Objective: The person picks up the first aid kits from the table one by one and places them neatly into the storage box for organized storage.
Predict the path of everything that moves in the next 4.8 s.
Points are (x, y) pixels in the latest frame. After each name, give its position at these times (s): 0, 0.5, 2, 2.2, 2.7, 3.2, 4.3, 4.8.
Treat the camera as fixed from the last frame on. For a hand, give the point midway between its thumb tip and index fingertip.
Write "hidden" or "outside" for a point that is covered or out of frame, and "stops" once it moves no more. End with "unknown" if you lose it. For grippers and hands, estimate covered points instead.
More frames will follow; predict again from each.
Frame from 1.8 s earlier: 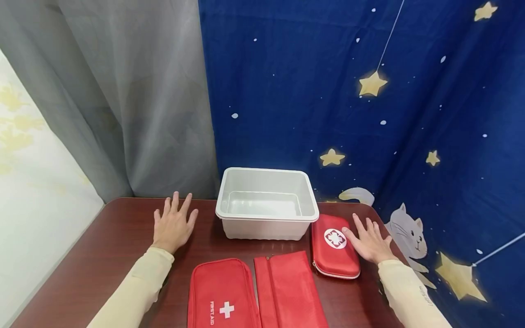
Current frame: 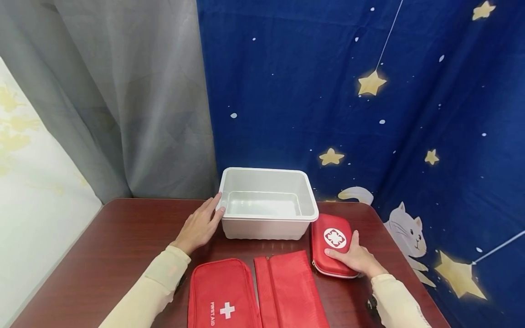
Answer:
small red hard-shell first aid case: (334, 245) (333, 245) (331, 242) (332, 240) (339, 234) (350, 215) (342, 195) (330, 191)
right hand: (340, 243) (338, 247) (339, 242) (343, 241) (355, 235) (370, 220) (363, 199) (349, 194)

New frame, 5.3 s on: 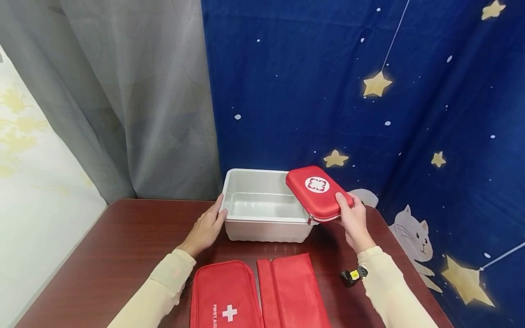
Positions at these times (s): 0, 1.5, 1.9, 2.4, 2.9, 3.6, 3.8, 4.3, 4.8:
small red hard-shell first aid case: (317, 191) (284, 194) (278, 196) (272, 199) (271, 209) stops
right hand: (336, 193) (303, 187) (297, 185) (294, 186) (297, 186) (301, 187) (304, 188) (318, 190) (331, 198)

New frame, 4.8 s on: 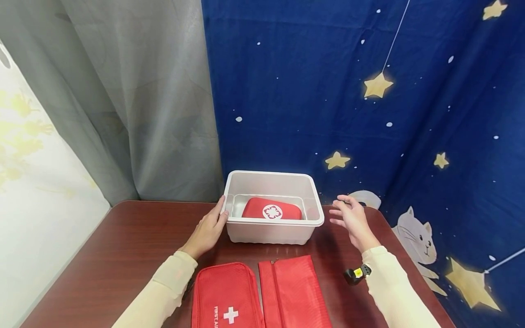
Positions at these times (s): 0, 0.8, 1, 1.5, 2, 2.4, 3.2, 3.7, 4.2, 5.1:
right hand: (332, 200) (327, 227) (324, 232) (316, 251) (314, 267) (312, 274) (303, 284) (300, 283) (298, 283) (299, 290)

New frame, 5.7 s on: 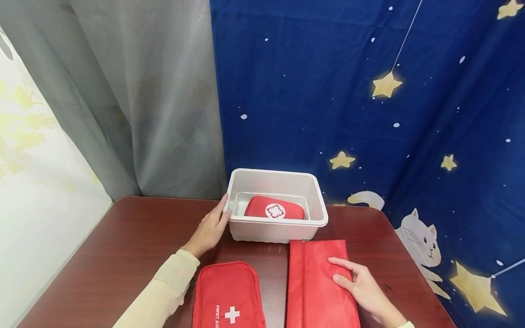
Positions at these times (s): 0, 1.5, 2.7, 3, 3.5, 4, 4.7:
flat plain red zip pouch: (322, 290) (365, 267) (340, 218) (323, 214) (305, 208) (294, 203) (287, 200)
right hand: (326, 270) (374, 243) (358, 206) (341, 202) (325, 199) (313, 197) (303, 196)

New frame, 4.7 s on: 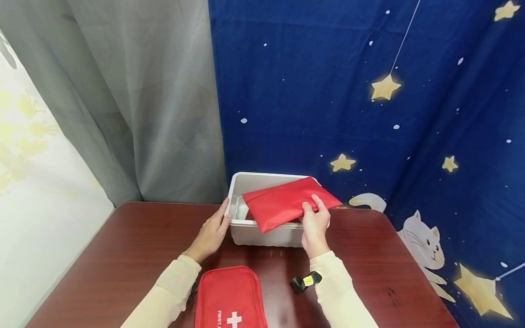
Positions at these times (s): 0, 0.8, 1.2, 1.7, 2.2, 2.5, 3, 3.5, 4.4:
flat plain red zip pouch: (288, 203) (283, 200) (276, 206) (274, 211) stops
right hand: (304, 199) (290, 199) (285, 203) (285, 212) (281, 225) (270, 238) (258, 255) (250, 265) (240, 267)

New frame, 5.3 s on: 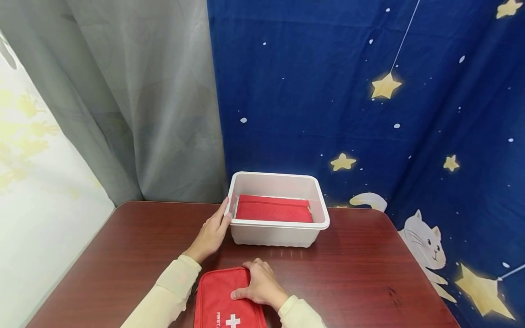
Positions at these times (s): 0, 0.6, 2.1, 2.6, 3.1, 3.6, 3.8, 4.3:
red FIRST AID bag with white cross: (230, 319) (227, 321) (225, 322) (230, 319) (239, 311) (248, 300) (249, 292) (254, 265)
right hand: (232, 282) (231, 285) (231, 286) (239, 275) (250, 261) (260, 250) (264, 244) (276, 221)

